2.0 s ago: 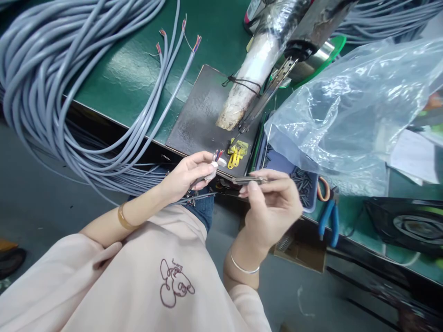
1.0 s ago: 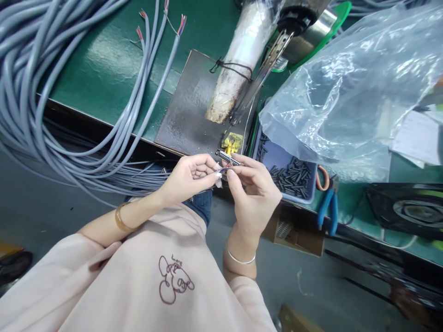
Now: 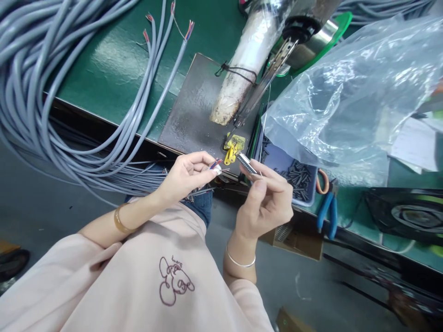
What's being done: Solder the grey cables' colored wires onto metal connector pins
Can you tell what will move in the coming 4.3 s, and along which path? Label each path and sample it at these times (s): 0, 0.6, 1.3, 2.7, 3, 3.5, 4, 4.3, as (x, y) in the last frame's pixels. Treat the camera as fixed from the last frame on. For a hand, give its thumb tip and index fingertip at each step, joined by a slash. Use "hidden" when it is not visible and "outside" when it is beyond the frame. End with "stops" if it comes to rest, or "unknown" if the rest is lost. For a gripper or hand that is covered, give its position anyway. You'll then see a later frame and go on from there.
grey cable with colored wires: (211, 169) (206, 164) (205, 150) (207, 156) (207, 163) (206, 158) (206, 150) (205, 150)
metal multi-pin connector: (247, 166) (232, 162) (229, 149) (223, 159) (222, 163) (227, 162) (228, 148) (229, 145)
thin solder wire: (264, 134) hidden hidden (246, 137) (251, 138) hidden hidden hidden
left hand: (225, 175)/(215, 172) (221, 171)/(208, 169) (222, 151)/(208, 154) (227, 162)/(211, 160) (227, 169)/(208, 166) (224, 166)/(206, 163) (222, 152)/(209, 152) (223, 148)/(211, 149)
right hand: (255, 180)/(249, 176) (238, 172)/(240, 176) (230, 158)/(232, 164) (234, 165)/(236, 172) (242, 170)/(241, 175) (228, 173)/(230, 176) (229, 161)/(230, 167) (228, 156)/(230, 160)

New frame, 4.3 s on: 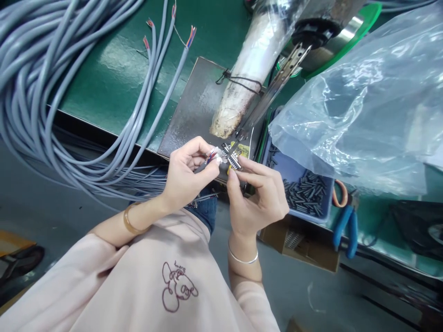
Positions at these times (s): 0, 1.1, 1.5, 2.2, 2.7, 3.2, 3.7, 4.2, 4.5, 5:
grey cable with colored wires: (204, 164) (214, 181) (215, 185) (210, 187) (207, 184) (212, 183) (208, 172) (202, 167) (201, 167) (202, 171)
metal multi-pin connector: (230, 158) (224, 177) (221, 180) (219, 181) (217, 185) (224, 178) (229, 168) (229, 158) stops
thin solder wire: hidden hidden hidden (266, 162) (275, 164) hidden hidden hidden (248, 138) (245, 143)
left hand: (224, 162)/(211, 163) (220, 192)/(214, 175) (220, 199)/(217, 179) (221, 196)/(209, 188) (219, 195)/(205, 185) (223, 194)/(211, 187) (225, 176)/(207, 175) (220, 164)/(210, 167) (220, 163)/(211, 166) (215, 169)/(214, 173)
right hand: (230, 170)/(231, 175) (247, 192)/(244, 194) (223, 187)/(221, 193) (252, 196)/(253, 190) (306, 224)/(300, 218) (233, 186)/(236, 192) (230, 180)/(231, 185) (228, 171)/(230, 179) stops

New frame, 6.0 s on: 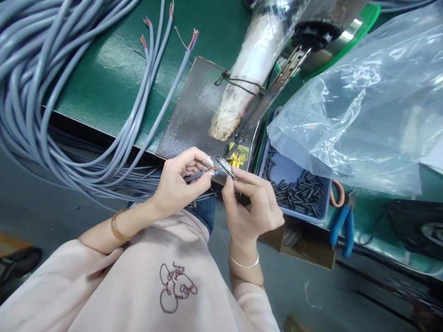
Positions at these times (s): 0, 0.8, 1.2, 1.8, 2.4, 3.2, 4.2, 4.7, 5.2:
grey cable with colored wires: (199, 175) (209, 190) (208, 189) (186, 196) (200, 187) (204, 167) (203, 168) (203, 167) (203, 176)
metal multi-pin connector: (226, 169) (218, 191) (217, 190) (214, 194) (219, 183) (226, 157) (226, 159) (227, 157) (227, 167)
thin solder wire: hidden hidden hidden (293, 203) hidden hidden hidden (248, 143) hidden
left hand: (213, 173)/(211, 172) (223, 199)/(214, 194) (226, 198)/(208, 191) (192, 199)/(185, 195) (215, 196)/(198, 188) (221, 164)/(212, 167) (220, 164)/(211, 168) (220, 163)/(213, 168) (217, 175)/(212, 178)
right hand: (226, 178)/(227, 189) (221, 188)/(216, 191) (224, 187)/(219, 192) (280, 209)/(297, 203) (223, 193)/(224, 200) (229, 172)/(229, 182) (226, 170)/(227, 181) (226, 167)/(227, 176) unknown

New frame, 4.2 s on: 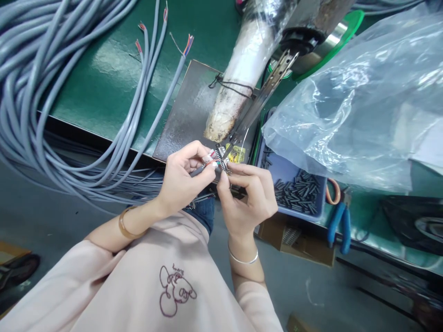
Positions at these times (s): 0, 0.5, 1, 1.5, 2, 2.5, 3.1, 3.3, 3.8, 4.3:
grey cable with colored wires: (200, 170) (200, 169) (200, 178) (197, 183) (197, 175) (197, 169) (197, 170) (199, 173) (198, 172) (201, 192)
metal multi-pin connector: (222, 160) (223, 158) (224, 169) (220, 170) (220, 163) (222, 156) (220, 158) (220, 157) (220, 155) (221, 183)
left hand: (217, 166)/(208, 170) (217, 164)/(209, 169) (214, 176)/(209, 179) (215, 183)/(207, 176) (214, 174)/(210, 176) (212, 167)/(211, 171) (209, 168)/(213, 175) (208, 166)/(212, 175) (207, 164)/(211, 174) (205, 188)/(208, 200)

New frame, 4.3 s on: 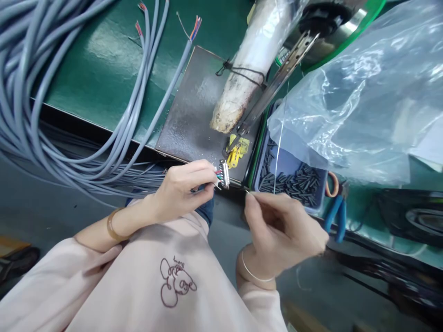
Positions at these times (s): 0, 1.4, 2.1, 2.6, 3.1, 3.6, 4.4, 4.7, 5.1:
grey cable with colored wires: (204, 184) (202, 196) (204, 190) (207, 180) (198, 181) (199, 166) (201, 159) stops
metal multi-pin connector: (225, 175) (213, 192) (229, 190) (229, 181) (221, 173) (223, 158) (227, 152) stops
thin solder wire: hidden hidden hidden (273, 161) hidden hidden (245, 139) (249, 134) (248, 134)
left hand: (209, 181)/(212, 192) (203, 203)/(207, 208) (212, 198)/(211, 183) (220, 186)/(205, 181) (215, 189)/(208, 185) (213, 166)/(209, 167) (218, 159)/(212, 161) (216, 162)/(212, 163) (214, 161)/(211, 162)

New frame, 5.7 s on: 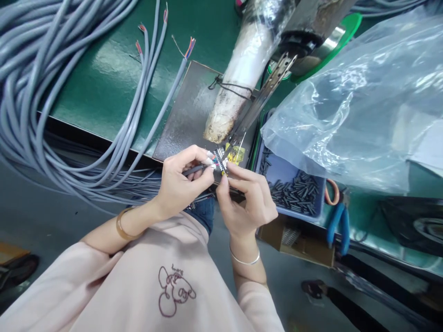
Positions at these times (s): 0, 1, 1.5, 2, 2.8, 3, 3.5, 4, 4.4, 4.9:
grey cable with colored wires: (196, 169) (193, 172) (195, 168) (197, 167) (200, 243) (194, 202) (200, 199) (203, 206) (203, 205) (197, 210)
metal multi-pin connector: (221, 161) (218, 159) (218, 156) (222, 156) (217, 258) (211, 202) (223, 210) (228, 217) (224, 222) (226, 217)
thin solder wire: (242, 144) (240, 146) (242, 143) (263, 160) (314, 200) (305, 185) (285, 154) (257, 158) (256, 158) (271, 163)
small black sleeve tube: hidden hidden hidden hidden hidden (272, 156) (277, 192) (220, 199) (212, 205) (216, 201)
left hand: (212, 170)/(208, 171) (207, 170)/(209, 171) (209, 167)/(211, 170) (210, 165)/(212, 168) (212, 251)/(203, 240) (201, 209)/(195, 199) (213, 209)/(202, 199) (220, 216)/(206, 205) (220, 220)/(206, 202) (206, 221)/(208, 199)
right hand: (221, 176)/(221, 184) (221, 173)/(221, 181) (221, 172)/(221, 180) (220, 170)/(221, 175) (300, 230)/(272, 226) (270, 159)/(271, 164) (278, 189)/(275, 190) (228, 195)/(227, 205) (218, 199)/(222, 212) (223, 214)/(222, 205)

